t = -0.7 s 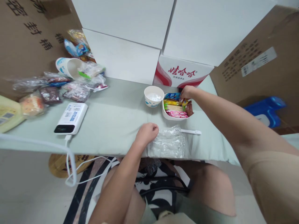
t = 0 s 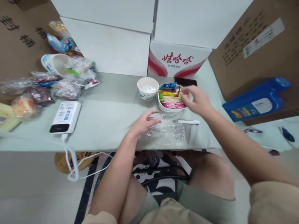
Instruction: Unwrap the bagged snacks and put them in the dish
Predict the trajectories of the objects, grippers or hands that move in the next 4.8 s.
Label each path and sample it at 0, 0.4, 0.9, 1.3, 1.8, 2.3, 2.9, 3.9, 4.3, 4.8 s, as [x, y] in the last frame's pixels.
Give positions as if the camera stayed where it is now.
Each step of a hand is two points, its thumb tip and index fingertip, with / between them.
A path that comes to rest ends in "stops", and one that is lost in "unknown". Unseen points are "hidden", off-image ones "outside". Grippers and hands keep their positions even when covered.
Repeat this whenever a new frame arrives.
clear plastic wrap: [164, 132] [170, 132] [169, 132] [169, 135] [170, 131] [168, 132] [171, 134] [173, 131] [169, 131] [185, 134]
left hand: [162, 119]/[160, 112] [160, 128]/[159, 116] [160, 119]/[155, 122] [160, 135]/[161, 128] [157, 119]/[150, 117] [152, 116]/[145, 111] [155, 111]/[150, 106] [155, 112]/[146, 104] [151, 112]/[142, 102] [147, 124]/[140, 110]
right hand: [180, 98]/[177, 94] [184, 122]/[182, 111] [190, 129]/[185, 120] [189, 120]/[189, 124] [195, 114]/[194, 117] [194, 117]/[192, 120] [196, 116]/[193, 115] [199, 114]/[201, 107] [201, 120]/[207, 107] [217, 131]/[217, 137]

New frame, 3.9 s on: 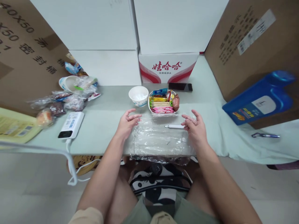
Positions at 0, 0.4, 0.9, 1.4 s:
clear plastic wrap: [160, 137] [154, 137] [167, 140] [159, 139]
left hand: [141, 119]/[135, 111] [135, 120]/[130, 110] [129, 131]/[126, 118] [139, 134]/[140, 134]
right hand: [184, 119]/[191, 112] [185, 125]/[193, 111] [197, 138]/[197, 144] [184, 142]/[181, 143]

